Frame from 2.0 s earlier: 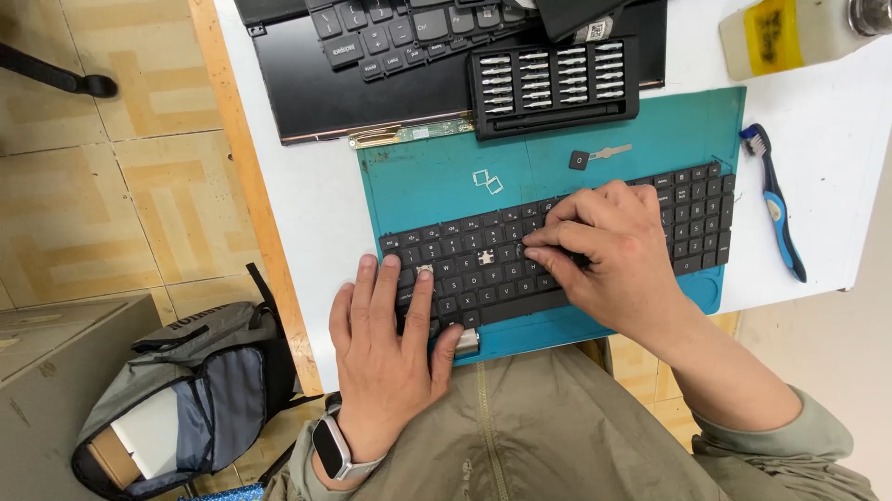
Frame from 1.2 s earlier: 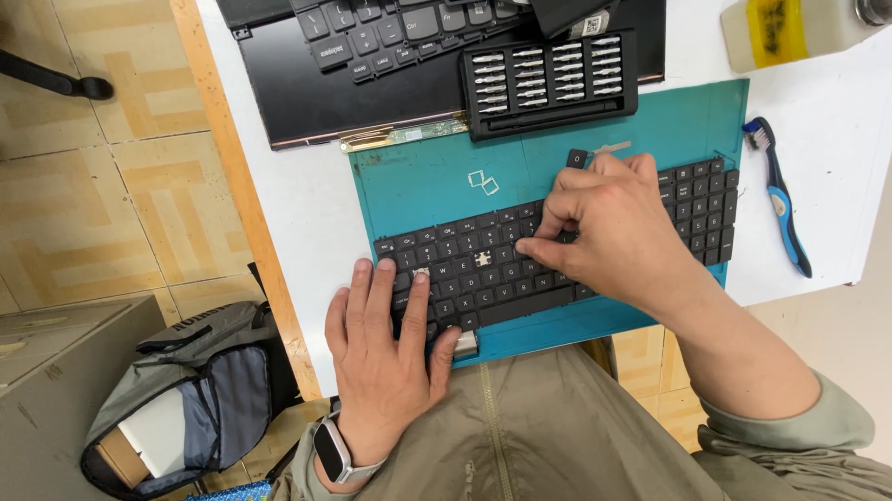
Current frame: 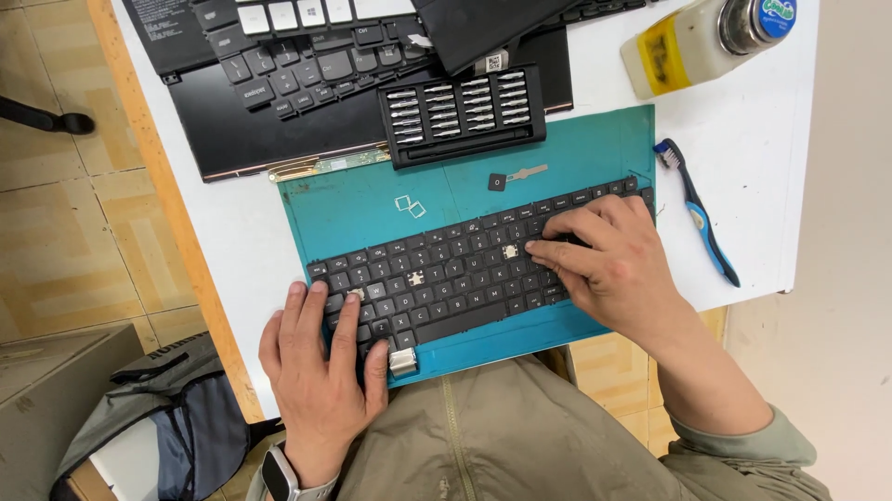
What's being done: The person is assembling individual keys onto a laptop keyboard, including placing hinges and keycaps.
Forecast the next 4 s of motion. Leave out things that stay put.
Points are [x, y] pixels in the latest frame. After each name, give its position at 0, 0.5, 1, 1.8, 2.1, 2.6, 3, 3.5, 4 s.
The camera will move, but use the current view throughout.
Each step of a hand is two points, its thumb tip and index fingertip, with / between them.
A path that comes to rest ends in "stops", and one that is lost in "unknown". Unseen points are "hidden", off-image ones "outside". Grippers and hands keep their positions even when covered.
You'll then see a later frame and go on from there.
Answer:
small black keycap: hidden hidden hidden [549, 238] [551, 240] [551, 238] [551, 239] [579, 230] [570, 342]
left hand: [384, 343]/[356, 299] [382, 345]/[355, 301] [383, 342]/[356, 300] [387, 342]/[357, 302] [387, 342]/[357, 300] [385, 341]/[358, 299] [385, 340]/[358, 299] [384, 339]/[355, 299] [518, 421]/[516, 353]
right hand: [537, 243]/[528, 247] [566, 231]/[554, 228] [550, 227]/[548, 235] [563, 220]/[565, 246] [561, 227]/[562, 243] [553, 234]/[553, 229] [561, 236]/[554, 233] [593, 228]/[586, 226] [584, 347]/[583, 341]

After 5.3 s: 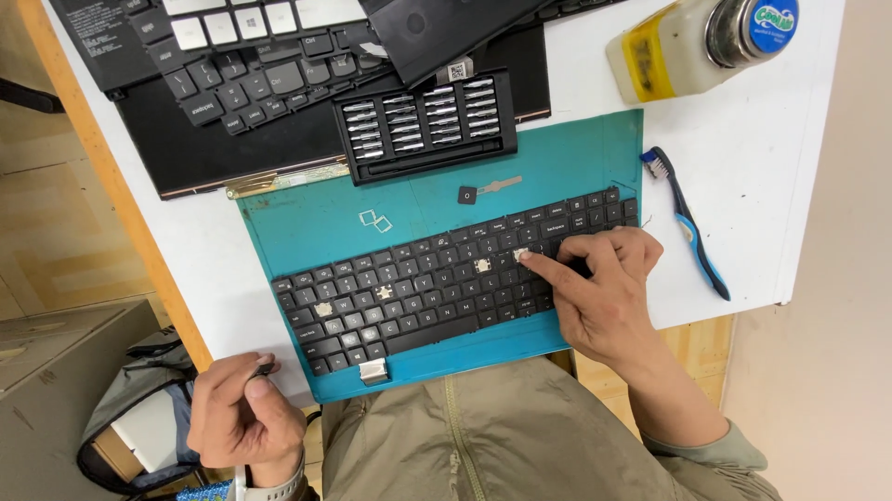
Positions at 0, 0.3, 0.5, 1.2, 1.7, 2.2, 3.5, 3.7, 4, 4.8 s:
small black keycap: [263, 367] [279, 377] [280, 377] [292, 380] [410, 401] [517, 356] [550, 246] [530, 242] [521, 244] [514, 246]
left hand: [255, 378]/[263, 360] [271, 388]/[280, 368] [272, 389]/[280, 371] [284, 391]/[294, 371] [403, 415]/[416, 391] [514, 367]/[512, 367] [514, 311]/[514, 254] [501, 325]/[508, 280] [430, 346]/[444, 317] [275, 350]/[271, 333]
right hand: [570, 263]/[522, 256] [576, 262]/[535, 255] [569, 259]/[526, 251] [575, 274]/[538, 258] [566, 253]/[521, 251] [527, 371]/[526, 363] [563, 261]/[551, 253] [551, 252]/[532, 250] [555, 248]/[524, 249] [521, 246]/[519, 241]

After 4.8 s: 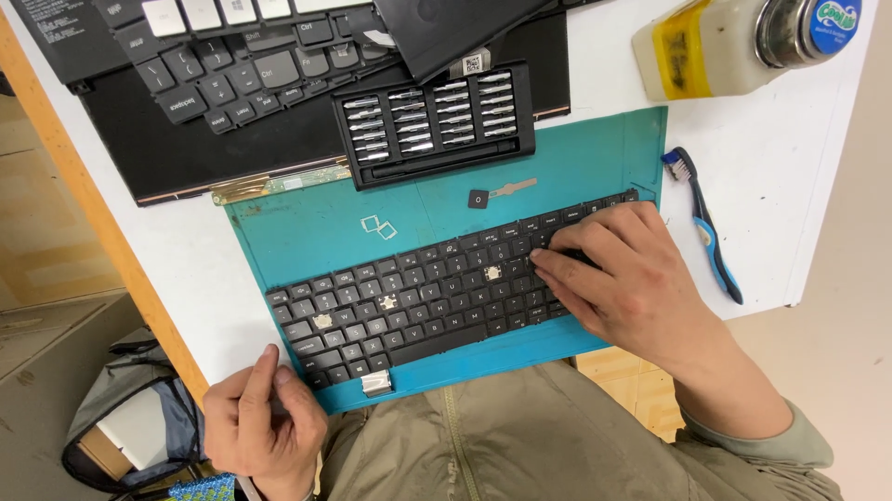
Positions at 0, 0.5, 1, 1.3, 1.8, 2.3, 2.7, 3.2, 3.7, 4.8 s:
left hand: [272, 367]/[268, 349] [265, 367]/[271, 354] [269, 370]/[277, 356] [264, 375]/[278, 358] [269, 376]/[278, 358] [323, 368]/[329, 350] [340, 356]/[340, 340] [338, 352]/[340, 338] [329, 365]/[341, 350] [316, 378]/[330, 362]
right hand: [538, 260]/[537, 255] [541, 270]/[543, 263] [535, 295]/[534, 263] [554, 259]/[545, 249] [543, 249]/[541, 253] [539, 249]/[542, 253] [538, 252]/[558, 266] [536, 251]/[562, 263] [543, 256]/[578, 255] [532, 307]/[521, 266]

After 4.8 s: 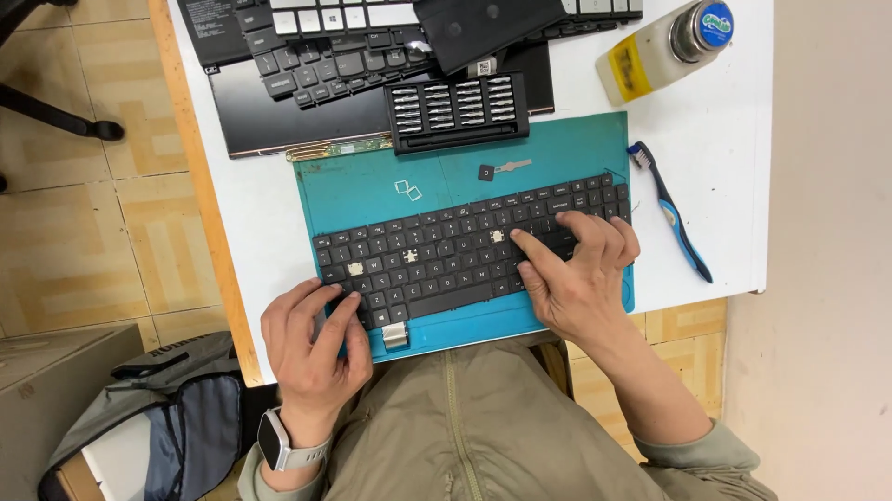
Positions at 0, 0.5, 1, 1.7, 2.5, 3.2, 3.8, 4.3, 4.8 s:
right hand: [527, 259]/[517, 231] [556, 260]/[539, 230] [552, 259]/[531, 226] [556, 256]/[539, 231] [562, 260]/[542, 223] [578, 257]/[552, 225] [555, 261]/[535, 227] [549, 261]/[523, 226] [540, 260]/[521, 228]

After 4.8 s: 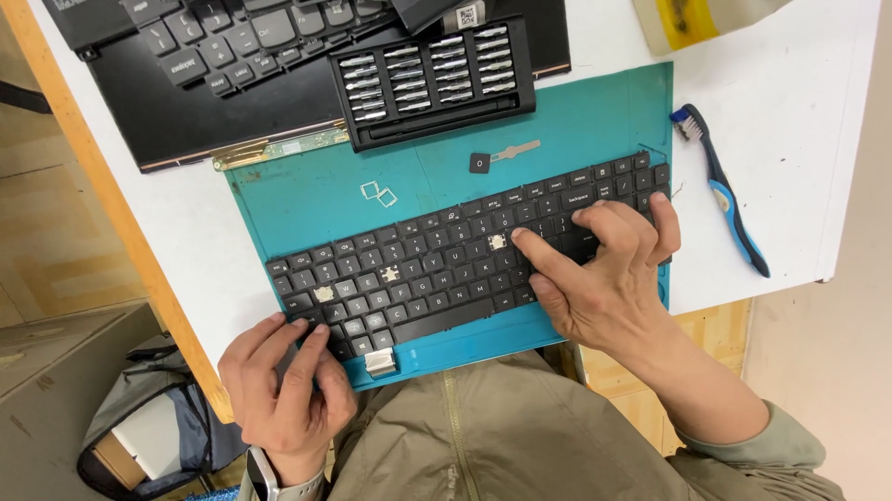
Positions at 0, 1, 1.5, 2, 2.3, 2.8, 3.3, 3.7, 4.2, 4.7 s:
blue and white toothbrush: [719, 191] [719, 191] [719, 191] [722, 194] [636, 266] [691, 236] outside outside outside [866, 27]
solvent bottle with blue flip lid: [701, 21] [701, 21] [701, 21] [701, 21] [701, 21] [701, 21] outside outside outside outside
left hand: [310, 345]/[328, 331] [346, 351]/[334, 324] [374, 362]/[290, 267] [373, 365]/[285, 266] [374, 364]/[278, 275] [374, 360]/[279, 277] [376, 364]/[282, 279] [376, 360]/[283, 280] stops
right hand: [543, 278]/[519, 231] [600, 246]/[592, 218] [557, 285]/[579, 176] [725, 220]/[743, 213] [650, 291]/[669, 288] [709, 261]/[718, 260] outside outside outside outside

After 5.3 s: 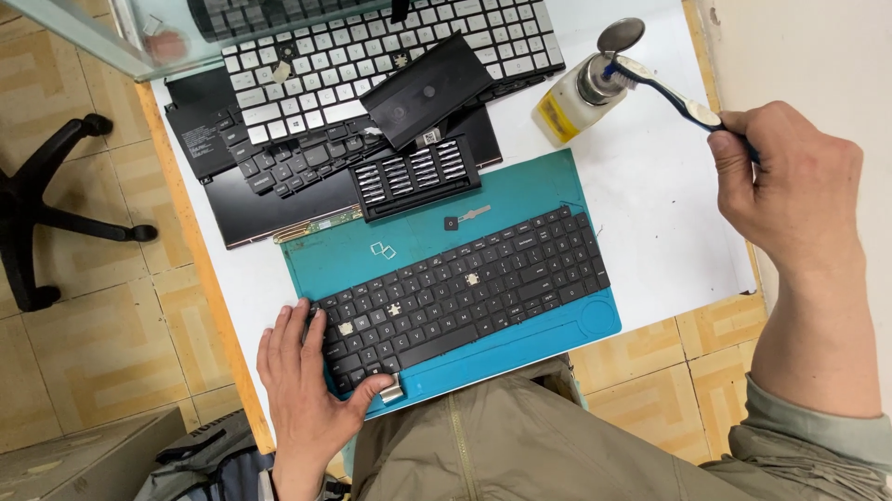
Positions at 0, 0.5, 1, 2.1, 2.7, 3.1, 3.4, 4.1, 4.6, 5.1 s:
blue and white toothbrush: [700, 113] [715, 108] [690, 104] [531, 336] [539, 337] [557, 333] [591, 322] [606, 313] [595, 301] [550, 310]
solvent bottle with blue flip lid: [578, 100] [578, 100] [586, 105] [587, 118] stops
right hand: [727, 133]/[728, 131] [736, 125]/[744, 116] [691, 60]/[661, 81] [550, 349]/[554, 342] [555, 358]/[563, 353] [567, 353]/[579, 352] [603, 337]/[614, 340] [618, 331]/[627, 337] [606, 318]/[616, 313] [568, 323]/[572, 315]

